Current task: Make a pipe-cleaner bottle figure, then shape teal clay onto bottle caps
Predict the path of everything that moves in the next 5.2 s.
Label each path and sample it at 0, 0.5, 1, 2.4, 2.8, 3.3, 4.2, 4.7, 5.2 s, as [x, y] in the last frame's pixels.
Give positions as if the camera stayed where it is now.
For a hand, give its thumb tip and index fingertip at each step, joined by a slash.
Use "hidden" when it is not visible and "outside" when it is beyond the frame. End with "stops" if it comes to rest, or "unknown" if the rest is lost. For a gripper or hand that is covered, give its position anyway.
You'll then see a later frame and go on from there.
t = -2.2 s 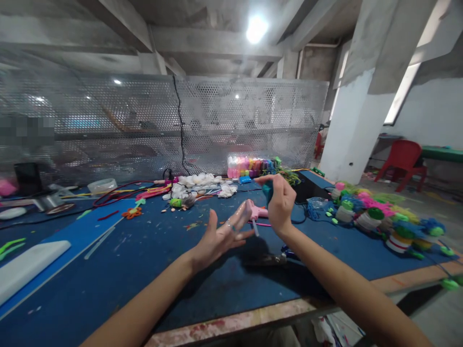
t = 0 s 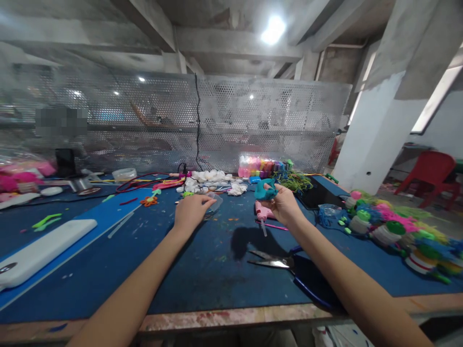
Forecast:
teal clay lump: [265, 190] [227, 198] [228, 216] [230, 218] [230, 218] [230, 218] [230, 218] [229, 215] [225, 209]
left hand: [215, 200]/[213, 203] [234, 199]/[235, 194] [239, 216]/[240, 208] [235, 210]/[238, 209] [234, 211]/[237, 212] [227, 202]/[228, 205] [228, 206]/[229, 210] [235, 221]/[237, 211] [227, 199]/[227, 197]
right hand: [264, 185]/[264, 189] [240, 206]/[237, 189] [246, 200]/[248, 206] [239, 209]/[235, 211] [240, 208]/[235, 213] [234, 225]/[228, 203] [252, 218]/[253, 224] [327, 235]/[349, 251] [292, 266]/[286, 253]

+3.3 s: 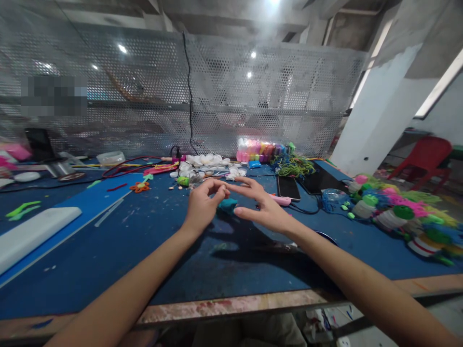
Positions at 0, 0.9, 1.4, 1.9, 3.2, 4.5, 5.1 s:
teal clay lump: [227, 206] [227, 206] [228, 201] [223, 195] [228, 193] [235, 193] [245, 206]
blue-handled scissors: [292, 247] [292, 247] [292, 247] [291, 248] [304, 227] stops
left hand: [225, 187]/[227, 190] [226, 191]/[227, 196] [234, 208]/[235, 197] [224, 184]/[225, 182] [244, 199]/[240, 202] [245, 199]/[244, 198] [259, 211]/[253, 214]
right hand: [234, 212]/[226, 188] [253, 205]/[254, 211] [342, 223]/[365, 240] [295, 253]/[288, 239] [244, 188]/[242, 183] unknown

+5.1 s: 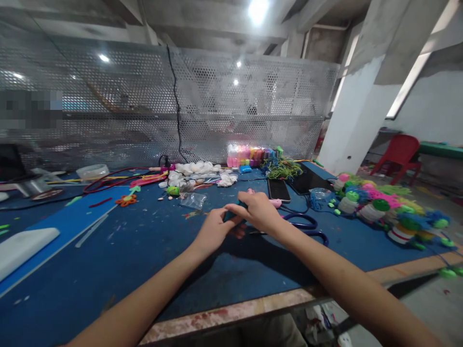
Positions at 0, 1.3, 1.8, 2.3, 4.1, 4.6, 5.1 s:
teal clay lump: [234, 212] [235, 204] [241, 201] [246, 199] [246, 187] [279, 173] [276, 182]
left hand: [250, 216]/[245, 220] [210, 189]/[241, 196] [240, 186]/[245, 196] [247, 182]/[244, 201] [256, 206]/[251, 185] [227, 177]/[231, 180] [231, 185]/[232, 189]
right hand: [226, 207]/[238, 209] [233, 202]/[228, 174] [234, 193]/[233, 190] [243, 183]/[251, 195] unknown

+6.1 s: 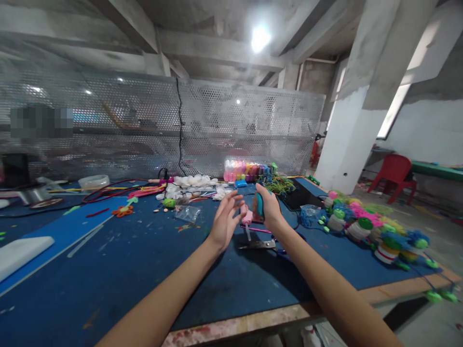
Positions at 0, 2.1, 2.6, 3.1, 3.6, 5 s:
teal clay lump: [260, 204] [241, 205] [251, 202] [266, 194] [266, 199] [228, 212]
left hand: [234, 200]/[237, 195] [244, 209]/[239, 195] [221, 194]/[211, 190] [213, 202]/[210, 199] [215, 201]/[212, 200] [210, 199]/[227, 205]
right hand: [256, 181]/[259, 199] [242, 194]/[244, 188] [244, 195]/[249, 193] [255, 191]/[258, 180] [271, 178]/[269, 198] [227, 216]/[231, 206]

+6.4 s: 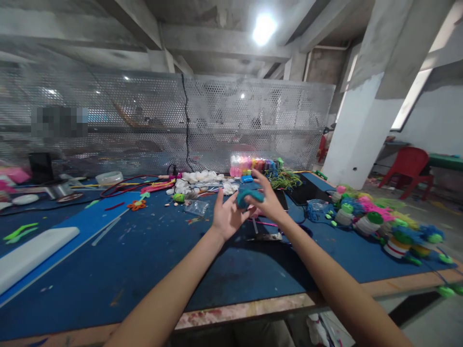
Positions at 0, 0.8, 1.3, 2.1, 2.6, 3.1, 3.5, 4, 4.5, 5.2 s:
teal clay lump: [247, 195] [221, 215] [252, 196] [287, 188] [241, 194] [216, 203] [202, 200] [219, 188] [247, 193] [234, 198]
left hand: [222, 185]/[245, 188] [206, 184]/[209, 201] [229, 189]/[260, 193] [226, 189]/[233, 198] [223, 186]/[240, 185] [223, 190]/[214, 194] [215, 191]/[202, 196] [207, 177]/[216, 185] [215, 180]/[243, 190] [231, 191]/[232, 190]
right hand: [246, 195]/[251, 170] [225, 229]/[230, 191] [239, 209]/[241, 186] [300, 166]/[294, 184] [242, 196]/[239, 179] [241, 204]/[239, 206] [240, 205]/[242, 211] [255, 190]/[254, 192] [244, 207]/[245, 181] [247, 197]/[247, 198]

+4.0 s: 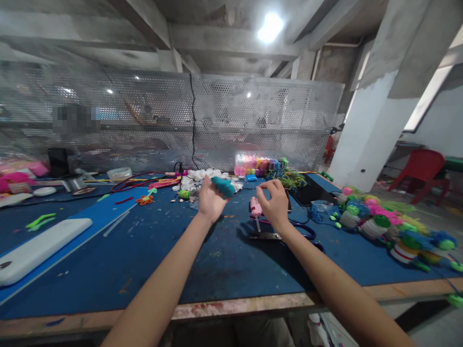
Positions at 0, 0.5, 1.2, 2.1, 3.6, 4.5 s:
teal clay lump: [223, 186] [251, 191] [237, 197] [266, 187] [267, 185] [251, 200]
left hand: [212, 174]/[220, 183] [220, 178]/[246, 189] [235, 189]/[236, 188] [219, 180]/[237, 182] [218, 182]/[249, 178] [209, 179]/[240, 171]
right hand: [258, 189]/[258, 191] [247, 205]/[249, 180] [250, 196]/[251, 196] [260, 185]/[265, 178] [267, 179]/[262, 179] [249, 202]/[251, 187]

